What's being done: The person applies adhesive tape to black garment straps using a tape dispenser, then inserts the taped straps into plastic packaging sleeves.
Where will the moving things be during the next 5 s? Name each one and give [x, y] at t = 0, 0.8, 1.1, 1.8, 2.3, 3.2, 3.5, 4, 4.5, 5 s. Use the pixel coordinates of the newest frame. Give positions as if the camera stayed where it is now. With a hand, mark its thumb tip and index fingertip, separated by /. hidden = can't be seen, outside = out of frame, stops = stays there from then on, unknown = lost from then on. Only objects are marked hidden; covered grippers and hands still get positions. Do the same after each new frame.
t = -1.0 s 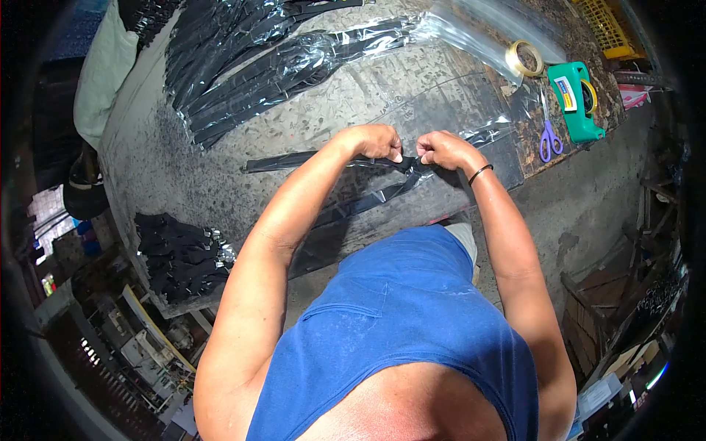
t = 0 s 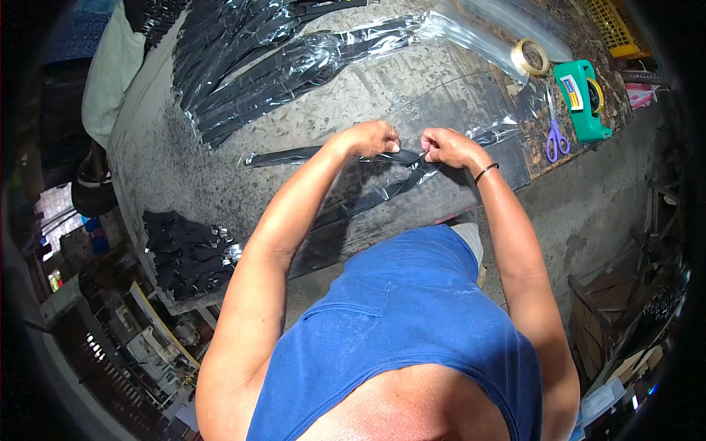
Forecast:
left hand: [397, 151]/[396, 147] [412, 153]/[410, 148] [414, 155]/[410, 149] [319, 163]/[295, 146] [317, 221]/[312, 222] [414, 167]/[405, 167] [418, 182]/[409, 168] [432, 193]/[417, 168] stops
right hand: [428, 158]/[431, 148] [447, 164]/[447, 147] [443, 167]/[445, 152] [441, 164]/[444, 150] [440, 162]/[443, 148] [444, 158]/[445, 146] [445, 157]/[445, 146] [445, 157]/[445, 146] [444, 157]/[443, 146] [447, 142]/[445, 139]

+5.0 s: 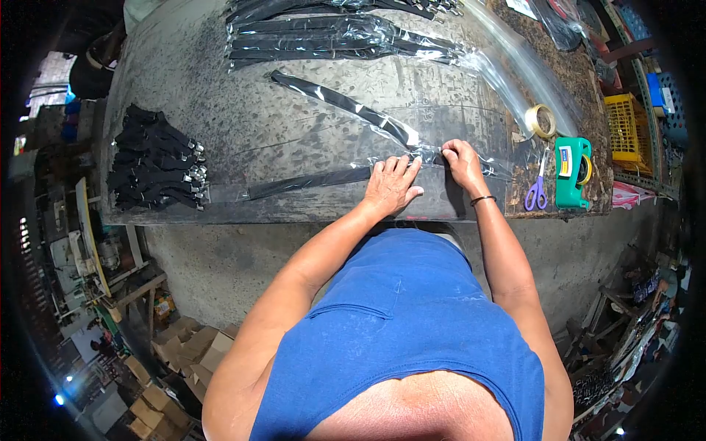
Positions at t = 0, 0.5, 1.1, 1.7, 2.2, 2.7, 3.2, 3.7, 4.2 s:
piece of clear adhesive tape: hidden hidden hidden hidden [582, 201] [581, 193] [582, 204] [580, 209] [552, 235]
right hand: [447, 151]/[446, 149] [435, 140]/[436, 136] [431, 156]/[429, 147] [441, 164]/[443, 159] [579, 208]/[578, 206] [582, 194]/[579, 195] [584, 203]/[584, 205] [581, 211]/[584, 209] [551, 235]/[556, 230]

